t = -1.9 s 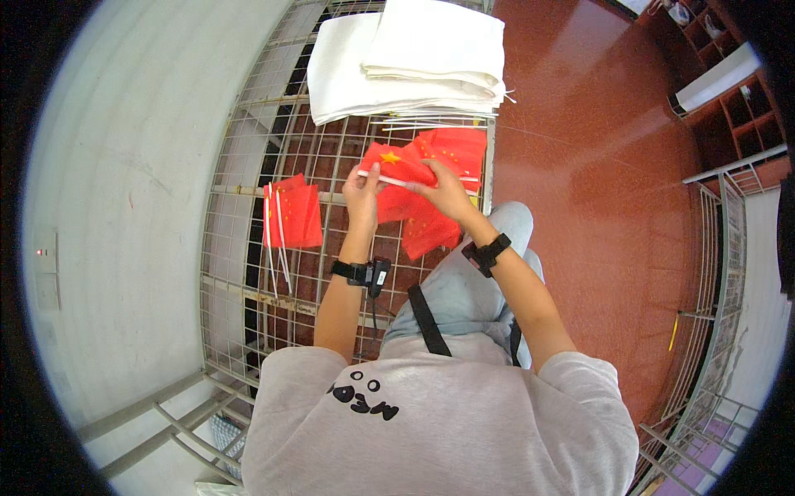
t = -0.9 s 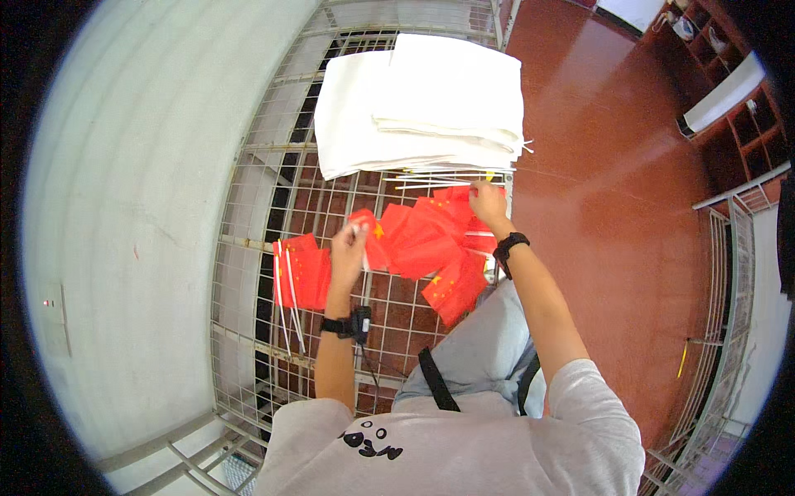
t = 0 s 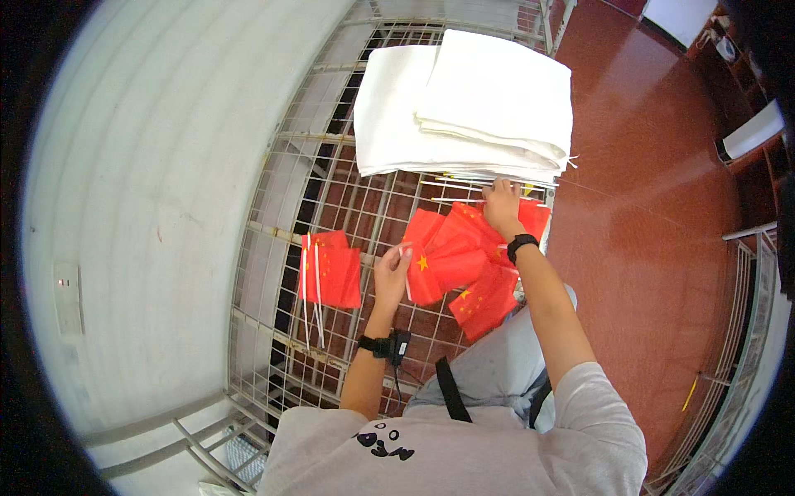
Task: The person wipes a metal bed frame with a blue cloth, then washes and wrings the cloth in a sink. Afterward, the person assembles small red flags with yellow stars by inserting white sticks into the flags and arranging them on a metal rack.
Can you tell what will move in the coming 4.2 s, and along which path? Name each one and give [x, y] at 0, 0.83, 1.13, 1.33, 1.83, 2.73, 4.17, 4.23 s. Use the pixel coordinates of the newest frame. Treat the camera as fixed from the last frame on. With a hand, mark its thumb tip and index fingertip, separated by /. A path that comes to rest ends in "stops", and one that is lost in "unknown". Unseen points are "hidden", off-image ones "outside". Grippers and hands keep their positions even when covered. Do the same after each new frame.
small red flag with yellow stars: [425, 277] [403, 302] [400, 331] [411, 332] [413, 339] [423, 340] [423, 331] [422, 331]
white flag stick with gold tip: hidden [528, 197] [488, 283] [488, 294] [498, 306] [505, 305] [405, 328] [404, 328]
left hand: [408, 253]/[410, 246] [397, 269]/[404, 255] [400, 294]/[404, 283] [404, 308]/[403, 298] [413, 316]/[411, 304] [425, 315]/[421, 303] [429, 298]/[425, 285] [426, 298]/[423, 285]
right hand: [488, 200]/[488, 197] [510, 189]/[507, 186] [504, 247]/[488, 254] [499, 259]/[486, 267] [505, 269]/[494, 279] [507, 276]/[497, 281] [440, 316]/[426, 284] [434, 318]/[423, 284]

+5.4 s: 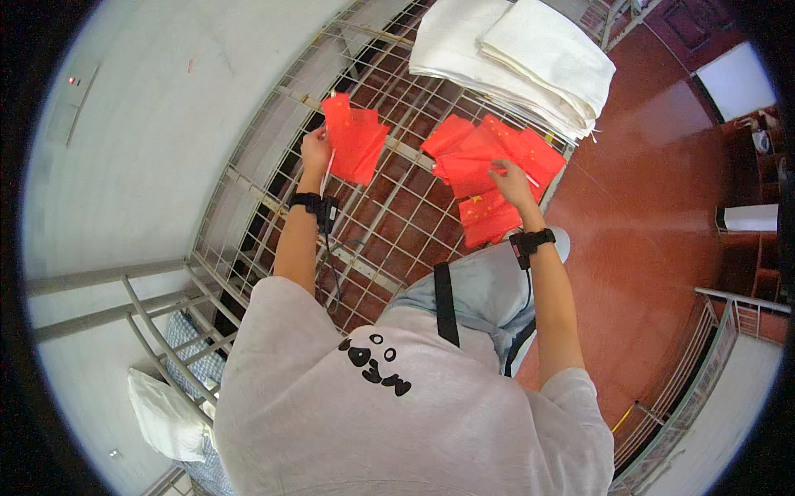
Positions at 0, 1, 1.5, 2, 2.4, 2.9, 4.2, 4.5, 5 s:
small red flag with yellow stars: [344, 129] [354, 142] stops
small red flag with yellow stars: [488, 217] [486, 217] [485, 221] [477, 212] [468, 174] [466, 171] [476, 226] [464, 226] [452, 206]
small red flag with yellow stars: hidden hidden hidden [488, 231] [527, 183] [548, 152] stops
left hand: [329, 134]/[325, 132] [462, 212]/[457, 196] [459, 212]/[456, 197] [446, 199]/[444, 195] [422, 181]/[421, 175] [415, 161]/[416, 156] [467, 211]/[461, 206] [455, 215]/[444, 214] [451, 197]/[441, 192]
right hand: [487, 172]/[491, 163] [500, 203]/[508, 190] [506, 186]/[509, 186] [500, 212]/[500, 203] [536, 166]/[540, 162] [504, 158]/[505, 151] [514, 136]/[514, 132] [521, 131]/[521, 123] [516, 125]/[517, 122]

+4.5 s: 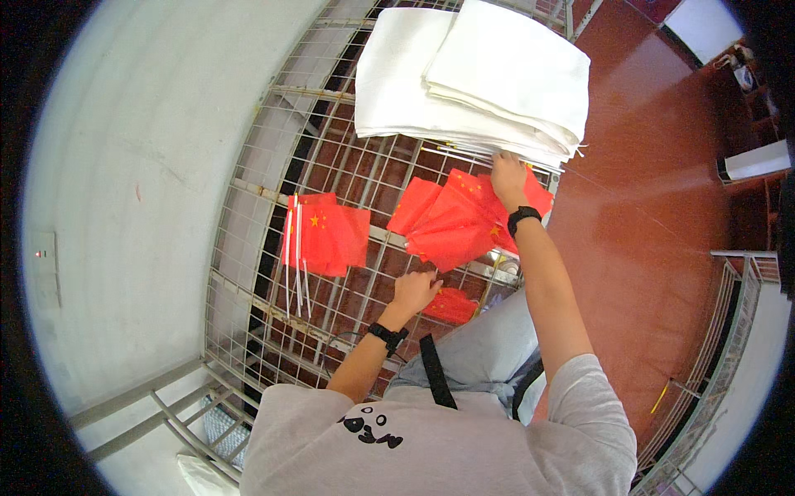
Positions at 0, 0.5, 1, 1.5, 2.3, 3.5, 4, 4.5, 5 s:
small red flag with yellow stars: [450, 305] [429, 297] [416, 289] [426, 310] [427, 318] [429, 325] [425, 315] [429, 323] [420, 269]
white flag stick with gold tip: hidden hidden [516, 177] [518, 235] [524, 256] [505, 256] [469, 267] [391, 309] [355, 262]
left hand: [441, 283]/[431, 283] [432, 270]/[421, 267] [407, 259]/[407, 257] [435, 274]/[430, 267] [429, 284]/[430, 272] [441, 293]/[442, 282] [430, 283]/[429, 273] [434, 286]/[428, 268] [346, 277]/[345, 268]
right hand: [499, 167]/[497, 157] [492, 164]/[492, 159] [505, 189]/[512, 184] [514, 235]/[521, 226] [519, 254]/[526, 247] [484, 264]/[491, 258] [538, 246]/[538, 212] [440, 283]/[440, 267] [464, 242]/[470, 218]

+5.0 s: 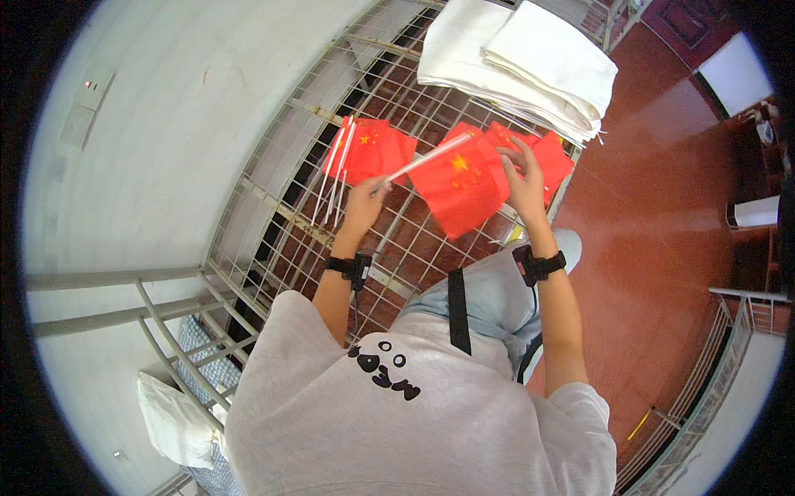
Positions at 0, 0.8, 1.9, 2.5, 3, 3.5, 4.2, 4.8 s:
small red flag with yellow stars: [457, 186] [364, 145] stops
white flag stick with gold tip: [397, 174] [327, 171] stops
small red flag with yellow stars: hidden [485, 172] [479, 166] [466, 149] [416, 110] [456, 153] [457, 150] [468, 188]
white flag stick with gold tip: hidden hidden hidden hidden hidden hidden [535, 113] [560, 140]
left hand: [386, 185]/[386, 179] [418, 168]/[413, 155] [435, 143]/[468, 147] [436, 139]/[443, 138] [394, 109]/[401, 103] [433, 141]/[436, 142] [440, 143]/[441, 147] [460, 172]/[459, 164]
right hand: [503, 158]/[509, 143] [511, 174]/[511, 165] [500, 175]/[502, 178] [490, 171]/[476, 177] [489, 175]/[488, 171] [526, 133]/[525, 130] [521, 106]/[523, 105] [546, 138]/[542, 136]

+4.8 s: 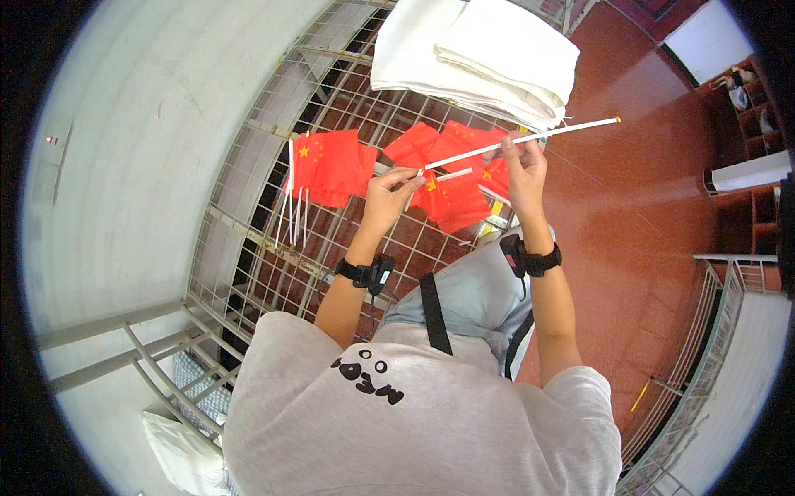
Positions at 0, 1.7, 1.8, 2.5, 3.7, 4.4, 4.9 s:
small red flag with yellow stars: [430, 197] [424, 211] [425, 211] [440, 213] [326, 157] stops
white flag stick with gold tip: [519, 140] [491, 160] [490, 161] [419, 193] [293, 192] stops
left hand: [420, 181]/[418, 173] [427, 195]/[424, 185] [426, 194]/[423, 185] [442, 192]/[440, 180] [379, 186]/[372, 172] [434, 177]/[433, 174] [422, 166]/[420, 173]
right hand: [505, 139]/[501, 137] [558, 143]/[561, 118] [575, 141]/[574, 115] [451, 184]/[446, 175] [481, 170]/[479, 158] [502, 153]/[502, 152] [495, 132]/[495, 121]

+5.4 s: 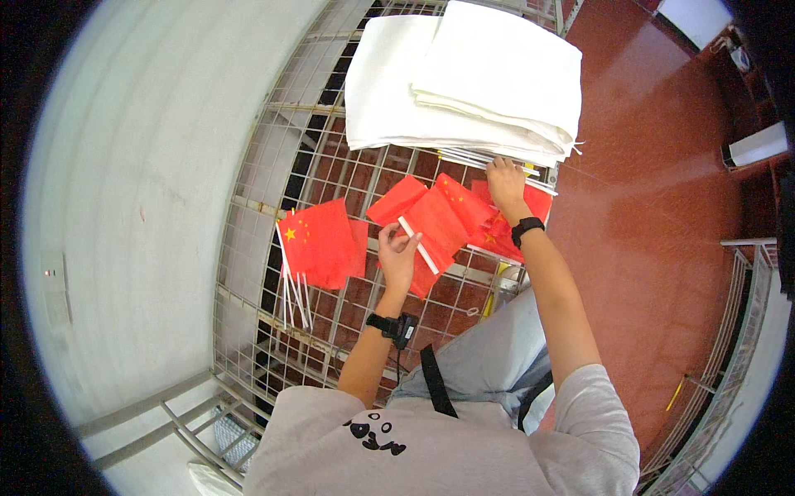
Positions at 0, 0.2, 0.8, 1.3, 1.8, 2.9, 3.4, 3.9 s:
small red flag with yellow stars: [435, 231] [412, 265] outside outside outside outside outside outside
white flag stick with gold tip: [499, 165] [496, 166] [495, 274] [513, 299] [507, 296] [474, 292] [415, 297] [405, 303]
small red flag with yellow stars: [462, 203] [461, 212] [437, 242] [411, 331] [394, 387] stops
left hand: [418, 233]/[405, 229] [408, 242]/[402, 236] [398, 285]/[393, 281] [387, 305]/[381, 292] [398, 308]/[397, 294] [411, 312]/[411, 299] [416, 301]/[414, 288] [419, 296]/[416, 275]
right hand: [492, 173]/[492, 169] [486, 171]/[489, 166] [506, 269]/[506, 261] [541, 295]/[539, 284] [533, 288]/[529, 283] [479, 289]/[491, 257] [488, 286]/[486, 260] [445, 290]/[446, 266]

